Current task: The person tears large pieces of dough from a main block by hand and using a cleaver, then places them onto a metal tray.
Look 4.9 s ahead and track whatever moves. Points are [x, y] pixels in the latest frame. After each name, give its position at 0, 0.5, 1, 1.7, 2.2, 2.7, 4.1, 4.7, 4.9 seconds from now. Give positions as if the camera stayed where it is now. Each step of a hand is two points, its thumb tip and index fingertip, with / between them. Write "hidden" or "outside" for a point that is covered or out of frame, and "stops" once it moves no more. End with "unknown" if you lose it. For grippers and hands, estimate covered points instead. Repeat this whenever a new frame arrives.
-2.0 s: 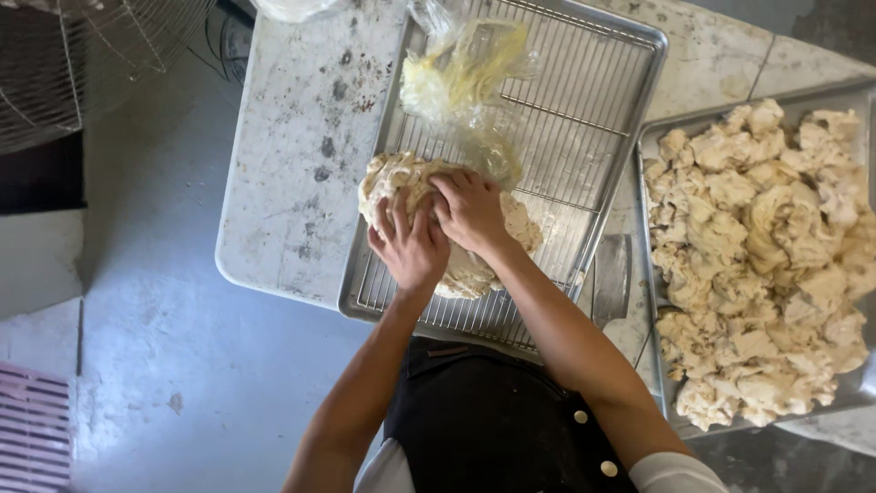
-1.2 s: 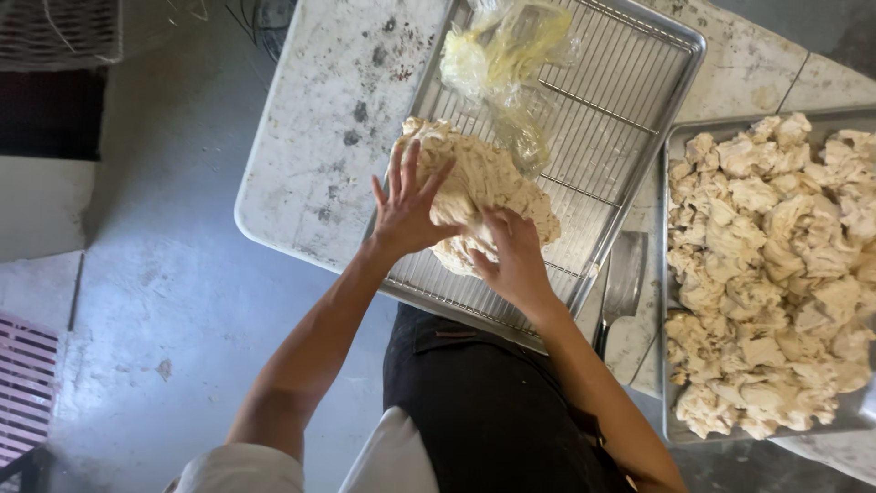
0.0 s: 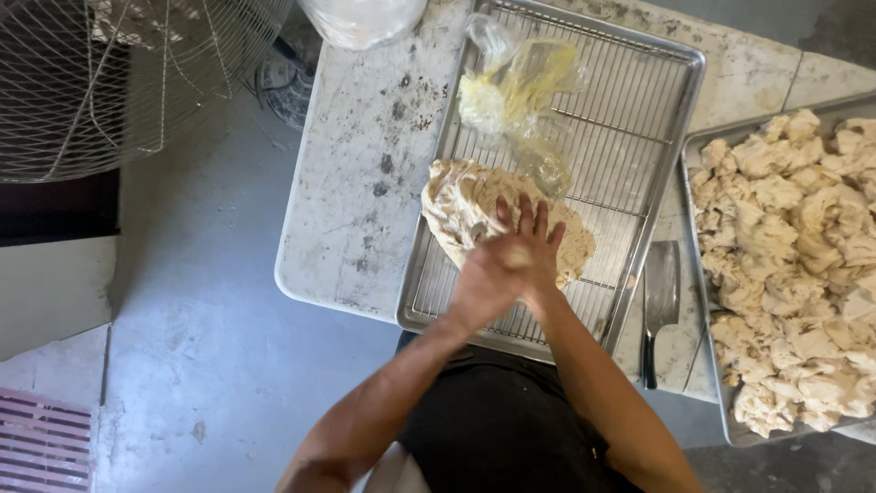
large block of dough: [504, 223] [509, 224] [508, 226] [510, 223] [506, 225] [522, 240] [513, 237] [554, 246] [593, 256]
black-handled steel cleaver: [660, 299] [660, 299] [660, 299] [660, 299] [660, 299] [660, 299] [667, 288] [628, 258] [631, 261]
small piece of dough: hidden hidden hidden hidden [489, 270] [540, 287] hidden hidden hidden
left hand: [529, 268]/[535, 248] [490, 197]/[475, 141] [489, 202]/[484, 159] [483, 199]/[477, 180] [505, 280]/[495, 261] [530, 283]/[529, 272] [491, 196]/[448, 164] [528, 212]/[504, 199] [574, 281]/[540, 220]
right hand: [476, 259]/[499, 195] [473, 275]/[504, 195] [474, 274]/[504, 191] [476, 275]/[503, 187] [482, 250]/[501, 178] [537, 287]/[539, 269] [658, 332]/[694, 303] [639, 309]/[641, 298] [634, 300]/[642, 291]

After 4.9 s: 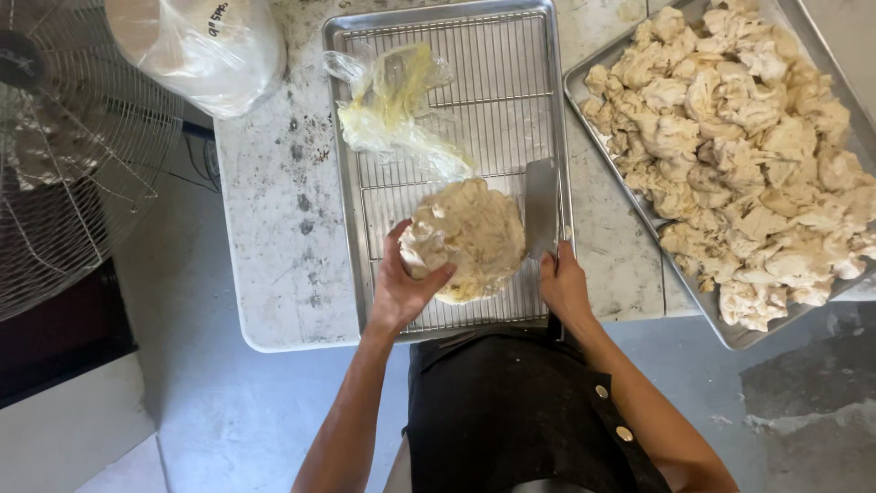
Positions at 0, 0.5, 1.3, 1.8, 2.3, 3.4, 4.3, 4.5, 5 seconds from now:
large block of dough: [463, 240] [474, 246] [483, 245] [472, 236] [486, 250] [481, 246] [466, 258] [467, 246] [469, 247]
black-handled steel cleaver: [542, 219] [786, 233] [502, 234] [839, 325] [529, 202] [520, 236] [511, 214] [512, 175] [505, 229]
left hand: [449, 270]/[410, 226] [484, 281]/[437, 241] [487, 272]/[449, 239] [470, 246]/[431, 220] [482, 266]/[450, 229] [472, 234]/[442, 218] [447, 247]/[427, 232] [439, 235]/[416, 220] [446, 231]/[423, 223]
right hand: [546, 256]/[553, 245] [681, 280]/[684, 272] [515, 284]/[521, 282] [601, 276]/[598, 260] [559, 234]/[564, 239] [531, 280]/[539, 272] [538, 281]/[555, 291] [539, 265]/[552, 278] [519, 293]/[527, 294]

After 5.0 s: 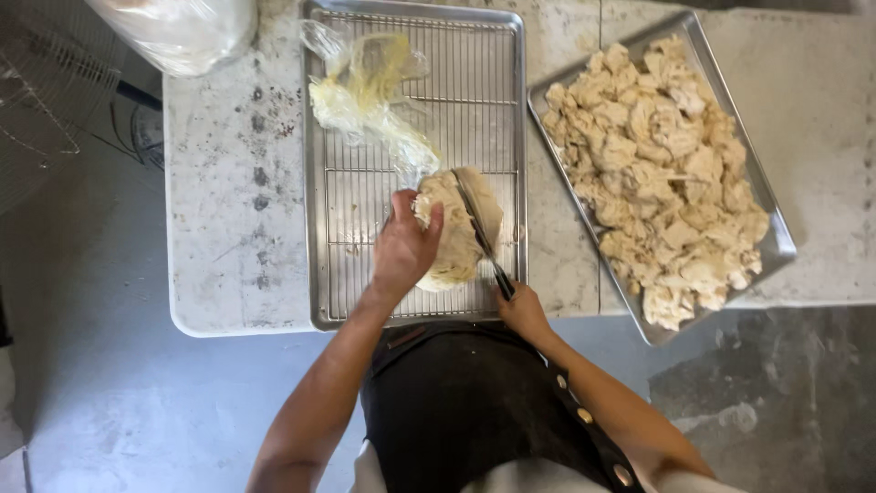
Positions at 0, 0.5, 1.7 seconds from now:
black-handled steel cleaver: [478, 226] [847, 372] [477, 234]
right hand: [491, 283]/[498, 286] [704, 304]/[673, 291] [482, 285]/[492, 276]

